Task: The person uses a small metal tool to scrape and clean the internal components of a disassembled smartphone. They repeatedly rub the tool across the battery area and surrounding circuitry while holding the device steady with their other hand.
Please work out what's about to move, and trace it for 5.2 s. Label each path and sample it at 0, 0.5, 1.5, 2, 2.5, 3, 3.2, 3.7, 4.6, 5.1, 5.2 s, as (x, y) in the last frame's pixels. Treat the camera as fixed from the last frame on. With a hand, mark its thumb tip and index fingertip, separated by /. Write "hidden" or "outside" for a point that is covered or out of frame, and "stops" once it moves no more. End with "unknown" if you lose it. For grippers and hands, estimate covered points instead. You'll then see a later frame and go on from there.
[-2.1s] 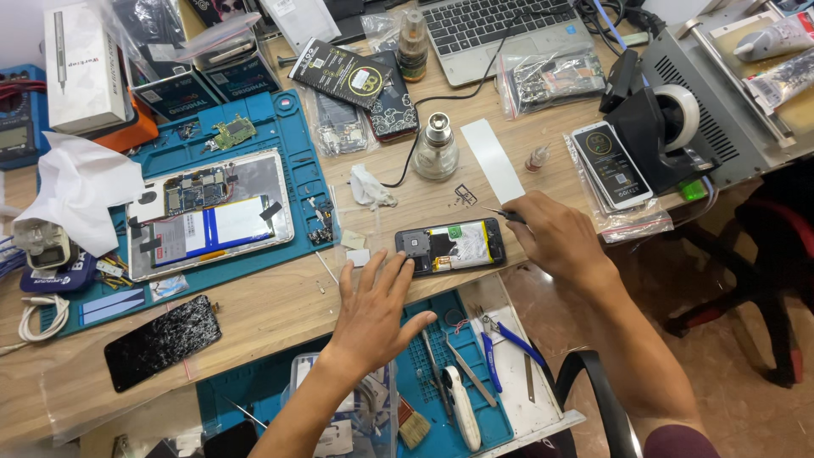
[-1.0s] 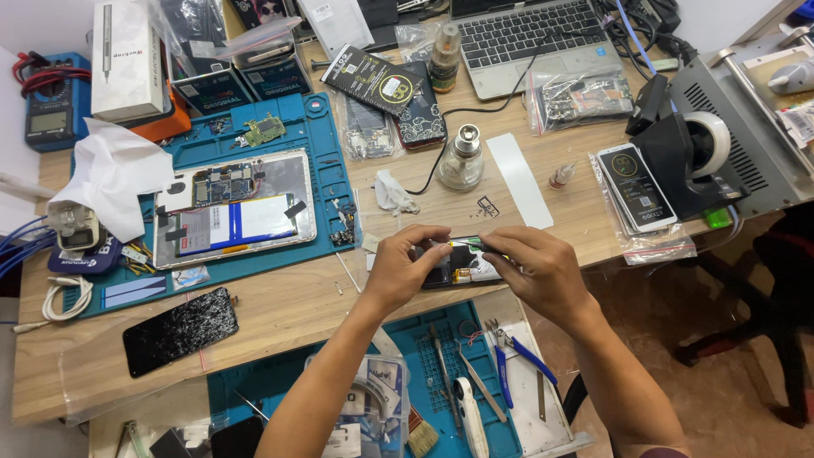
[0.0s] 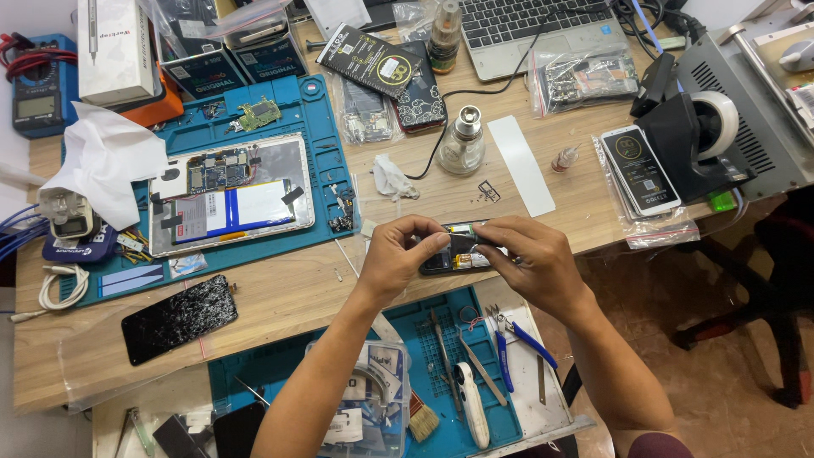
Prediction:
small grey precision screwdriver: (483, 238) (483, 245) (471, 221) (466, 220) (448, 230) (445, 225) (444, 227) (443, 224) (444, 225) stops
left hand: (452, 238)/(448, 233) (451, 243)/(445, 238) (446, 271)/(439, 238) (448, 270)/(439, 238) stops
right hand: (478, 242)/(470, 231) (483, 243)/(468, 233) (463, 227)/(466, 209) (462, 227)/(462, 207) (449, 226)/(459, 220) (440, 220)/(460, 207) (440, 223)/(462, 209) (438, 220)/(465, 207) (440, 223)/(467, 210) (451, 227)/(454, 210) (450, 225)/(455, 212)

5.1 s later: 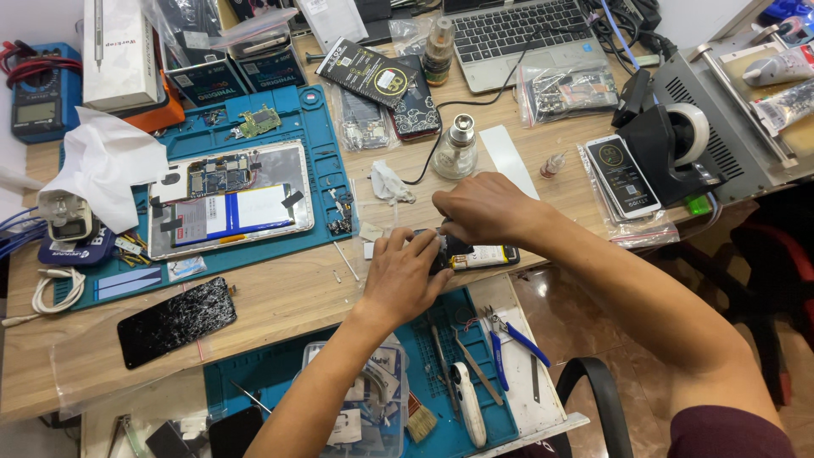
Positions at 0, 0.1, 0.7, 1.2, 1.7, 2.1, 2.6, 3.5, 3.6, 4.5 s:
small grey precision screwdriver: (444, 228) (445, 228) (500, 207) (497, 210) (499, 207) (504, 203) (503, 207) (489, 260) stops
left hand: (451, 272)/(438, 241) (451, 272)/(438, 241) (450, 272)/(438, 241) (452, 253)/(437, 232) (450, 215)/(446, 212) (448, 212)/(445, 211) (443, 208)/(441, 210) (441, 263)/(445, 257) (441, 262)/(445, 257) (443, 273)/(444, 261)
right hand: (447, 228)/(450, 211) (446, 225)/(452, 213) (492, 214)/(490, 200) (485, 215)/(483, 202) (483, 209)/(482, 196) (490, 206)/(489, 194) (486, 209)/(485, 197) (485, 264)/(482, 251) stops

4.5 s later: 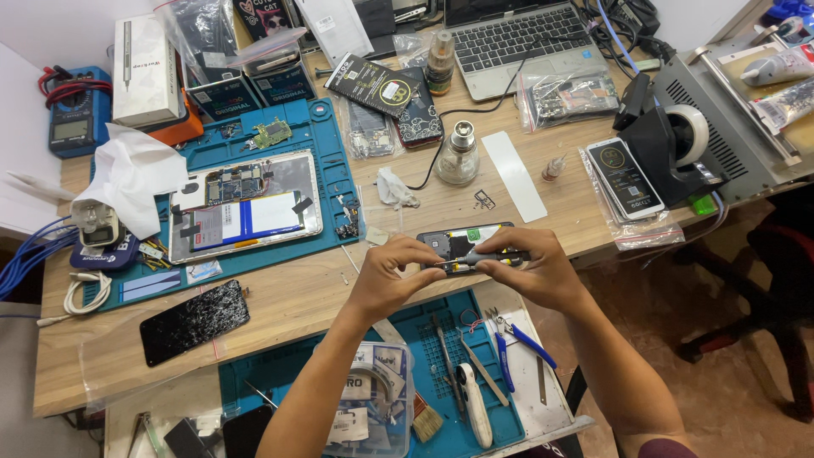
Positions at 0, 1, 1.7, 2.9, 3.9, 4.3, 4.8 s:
small grey precision screwdriver: (485, 258) (485, 254) (488, 254) (473, 244) (448, 247) stops
left hand: (444, 272)/(445, 260) (441, 259)/(443, 255) (442, 256)/(444, 252) (424, 279)/(437, 251) stops
right hand: (479, 264)/(476, 252) (481, 258)/(479, 247) (481, 258)/(479, 246) (469, 249)/(466, 240) (446, 246)/(456, 229) stops

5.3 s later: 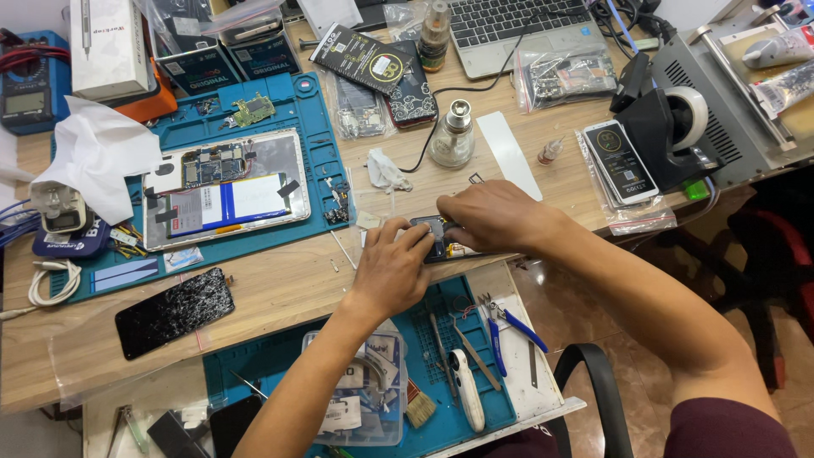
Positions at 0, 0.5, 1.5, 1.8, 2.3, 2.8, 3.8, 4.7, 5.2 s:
small grey precision screwdriver: (452, 226) (446, 226) (503, 180) (487, 196) (487, 224) (487, 233) (492, 230) (473, 248) (467, 248)
left hand: (421, 266)/(433, 236) (422, 266)/(434, 236) (420, 267)/(432, 237) (422, 266)/(433, 235) (438, 231)/(436, 212) (434, 238)/(437, 228) (440, 222)/(442, 222) (422, 259)/(435, 238) (420, 259)/(433, 239)
right hand: (452, 232)/(456, 220) (446, 226)/(460, 212) (491, 184)/(488, 176) (477, 201)/(478, 189) (480, 228)/(478, 217) (482, 229)/(476, 224) (482, 226)/(493, 221) (471, 253)/(471, 241) (465, 254)/(467, 242)

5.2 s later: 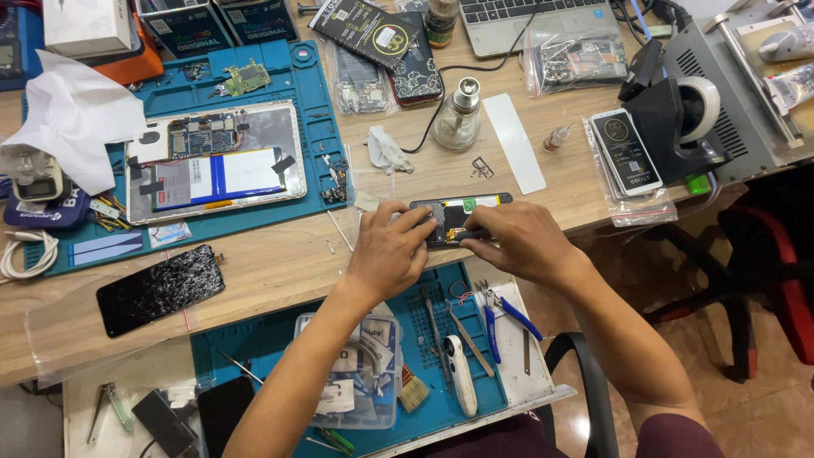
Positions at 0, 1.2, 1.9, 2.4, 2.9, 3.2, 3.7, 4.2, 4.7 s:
small grey precision screwdriver: (471, 234) (449, 226) (454, 226) (454, 225) (452, 228) (452, 227) (519, 181) (501, 186) (480, 213)
left hand: (421, 244)/(435, 224) (421, 244)/(436, 225) (422, 243)/(436, 226) (423, 244)/(437, 225) (423, 243)/(437, 224) (423, 244)/(437, 223) (424, 244)/(437, 223) (425, 243)/(437, 223) (438, 205)/(442, 200)
right hand: (468, 241)/(470, 228) (460, 240)/(452, 223) (457, 232)/(464, 217) (457, 234)/(465, 219) (458, 246)/(445, 211) (457, 240)/(456, 222) (509, 186)/(508, 172) (493, 191)/(494, 178) (475, 219)/(474, 205)

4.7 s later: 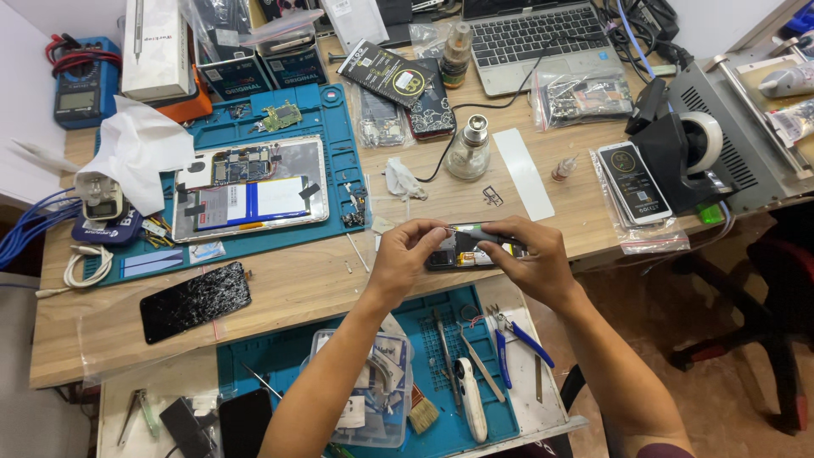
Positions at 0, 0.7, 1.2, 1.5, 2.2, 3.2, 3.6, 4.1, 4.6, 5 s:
small grey precision screwdriver: (485, 235) (479, 242) (476, 240) (482, 234) (452, 243) (436, 245) stops
left hand: (447, 229)/(451, 224) (434, 236)/(432, 234) (431, 236)/(432, 233) (427, 256)/(428, 242) (446, 311)/(438, 273) stops
right hand: (481, 241)/(479, 228) (473, 248)/(473, 234) (470, 248)/(473, 232) (477, 241)/(482, 222) (454, 248)/(451, 237) (437, 244)/(439, 230) (439, 244)/(433, 231) (426, 240)/(448, 228) (442, 248)/(431, 228) (434, 245)/(447, 227)

